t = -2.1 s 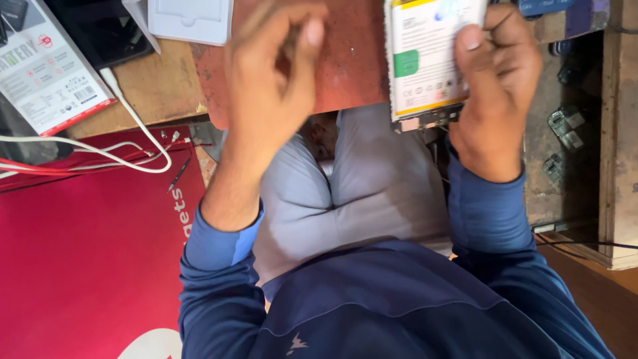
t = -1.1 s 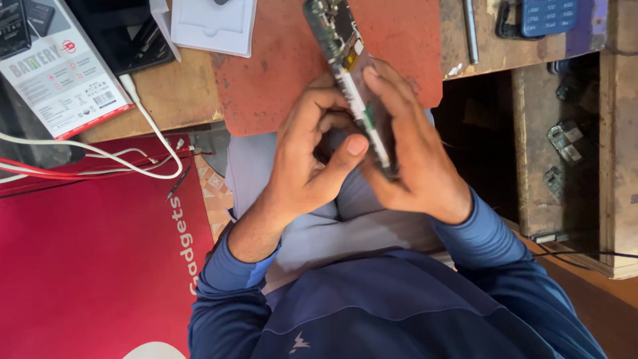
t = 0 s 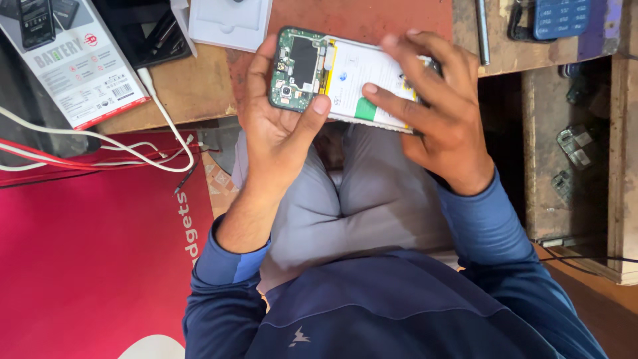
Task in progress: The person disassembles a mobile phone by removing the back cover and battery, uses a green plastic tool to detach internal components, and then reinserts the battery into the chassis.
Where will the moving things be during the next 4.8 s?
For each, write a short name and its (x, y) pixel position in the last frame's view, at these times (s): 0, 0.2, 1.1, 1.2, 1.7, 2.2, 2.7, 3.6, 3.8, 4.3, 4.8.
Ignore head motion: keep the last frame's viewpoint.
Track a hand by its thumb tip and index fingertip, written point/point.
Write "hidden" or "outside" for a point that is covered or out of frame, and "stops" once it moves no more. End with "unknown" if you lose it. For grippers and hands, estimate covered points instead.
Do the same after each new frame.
opened smartphone with white battery: (354, 82) (356, 78) (366, 69) (365, 68) (363, 65) (363, 66) (362, 61) (353, 72) (350, 72) stops
right hand: (403, 117)/(368, 85) (408, 105)/(379, 67) (419, 88)/(399, 49) (417, 93)/(399, 50) (396, 101)/(402, 49) (389, 109)/(424, 28) (381, 106)/(432, 22) (378, 116)/(402, 53) (374, 115)/(404, 46) (372, 118)/(389, 60) (374, 117)/(390, 62)

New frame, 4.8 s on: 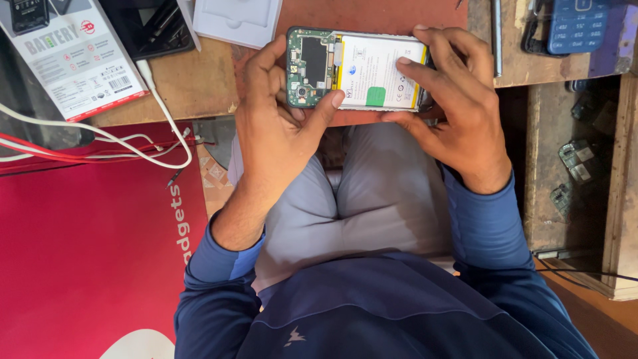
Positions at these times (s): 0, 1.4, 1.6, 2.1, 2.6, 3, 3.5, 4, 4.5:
opened smartphone with white battery: (360, 70) (367, 67) (385, 64) (403, 45) (345, 131) (341, 159) (345, 164) (349, 167) (351, 168)
left hand: (336, 94)/(279, 42) (311, 100)/(282, 40) (299, 124)/(292, 42) (347, 131)/(333, 52) (304, 123)/(301, 74) (333, 126)/(311, 122) (355, 134)/(320, 127) (362, 138)/(323, 135) (362, 134)/(325, 132)
right hand: (383, 119)/(404, 63) (384, 112)/(401, 59) (426, 87)/(422, 54) (441, 94)/(432, 85) (376, 155)/(382, 141) (374, 179)/(369, 168) (375, 173)/(384, 178) (380, 178)/(388, 179) (384, 176)/(393, 179)

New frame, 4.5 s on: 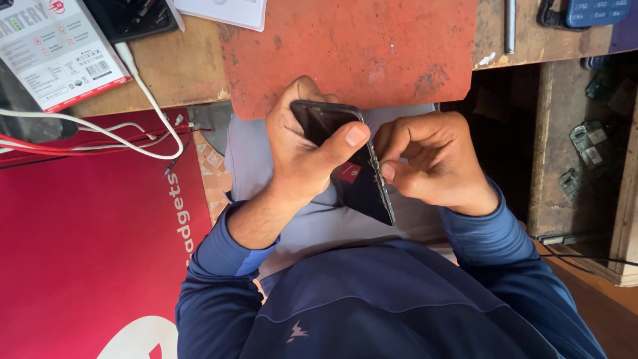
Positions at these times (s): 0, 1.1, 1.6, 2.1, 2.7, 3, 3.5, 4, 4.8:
opened smartphone with white battery: (349, 162) (351, 165) (342, 203) (325, 196) (367, 149) (359, 145) (375, 148) (375, 145) (374, 141)
left hand: (362, 125)/(321, 123) (361, 141)/(324, 131) (318, 238)/(307, 169) (282, 246)/(278, 171) (353, 221)/(331, 68) (372, 151)/(370, 67) (386, 160)/(384, 94) stops
right hand: (385, 170)/(395, 173) (384, 181)/(395, 179) (353, 227)/(373, 217) (341, 222)/(335, 183) (385, 164)/(383, 143) (399, 163)/(434, 142) (403, 138)/(450, 91) (400, 141)/(439, 81) (401, 140)/(437, 78)

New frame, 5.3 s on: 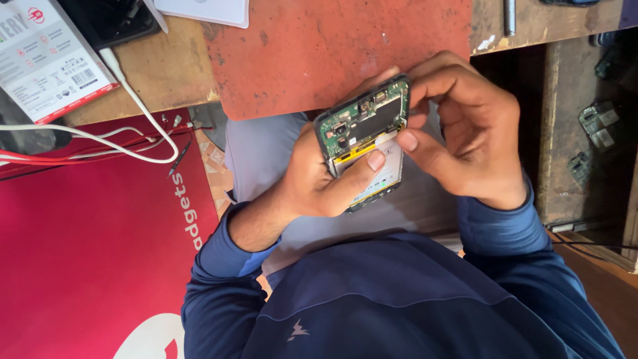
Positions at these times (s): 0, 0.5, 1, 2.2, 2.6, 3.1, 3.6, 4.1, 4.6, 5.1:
opened smartphone with white battery: (369, 148) (375, 149) (377, 149) (371, 155) (375, 153) (363, 136) (368, 137) (363, 138) (371, 156) (378, 148)
left hand: (380, 156)/(392, 108) (384, 158)/(397, 119) (386, 162)/(397, 112) (370, 147)/(383, 102) (363, 168)/(372, 102) (352, 163)/(346, 89) (359, 164)/(356, 89) (351, 163)/(347, 89) (366, 148)/(364, 93) (368, 140)/(368, 98)
right hand: (405, 136)/(412, 104) (399, 132)/(406, 115) (402, 136)/(409, 117) (388, 136)/(408, 117) (382, 157)/(403, 111) (367, 149)/(400, 112) (376, 148)/(403, 101) (365, 148)/(363, 135) (397, 131)/(402, 110) (391, 138)/(407, 124)

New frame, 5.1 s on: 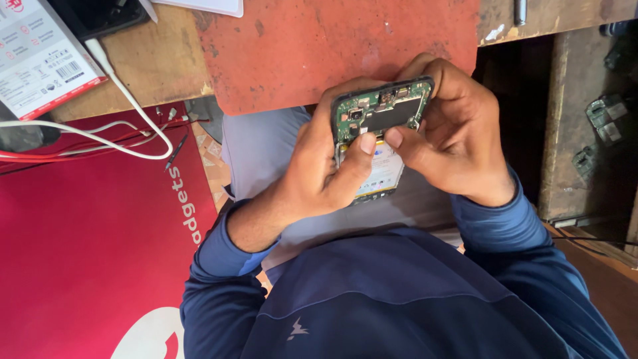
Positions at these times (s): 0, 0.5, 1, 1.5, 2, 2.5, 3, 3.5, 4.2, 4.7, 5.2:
opened smartphone with white battery: (379, 146) (330, 112) (306, 105) (310, 153) (330, 135) (334, 135) (335, 135) (336, 133) (339, 140) stops
left hand: (369, 137)/(368, 94) (293, 88)/(327, 41) (228, 144)/(268, 22) (270, 166)/(269, 103) (350, 157)/(320, 117) (365, 158)/(324, 124) (364, 162)/(326, 128) (369, 159)/(326, 126) (368, 166)/(326, 132) (367, 165)/(323, 135) (366, 163)/(318, 136)
right hand: (392, 135)/(409, 121) (369, 184)/(398, 90) (359, 140)/(349, 124) (363, 177)/(358, 158) (374, 157)/(378, 154) (376, 162)/(385, 152) (380, 165)/(385, 156) (380, 164)/(385, 156) (382, 169)/(388, 164) stops

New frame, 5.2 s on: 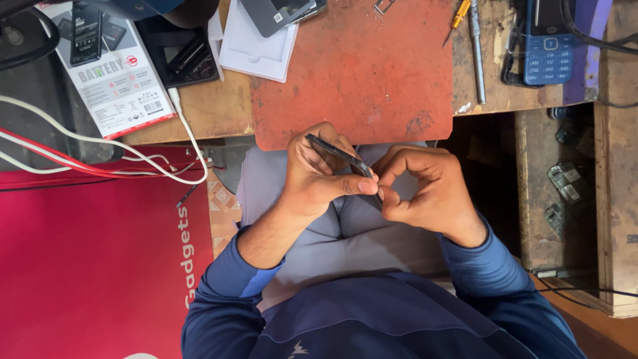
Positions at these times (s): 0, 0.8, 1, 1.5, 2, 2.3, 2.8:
opened smartphone with white battery: (349, 168) (353, 139) (363, 135) (366, 137) stops
left hand: (370, 184)/(333, 162) (315, 133)/(329, 109) (328, 132)/(339, 105) (344, 138)/(351, 119) (344, 141)/(351, 119) (348, 144)/(350, 106) (351, 147)/(352, 117)
right hand: (384, 192)/(387, 188) (373, 169)/(377, 155) (381, 166)/(386, 156) (380, 166)/(377, 148) (383, 167)/(379, 150) (384, 161)/(385, 150) (382, 164)/(375, 139)

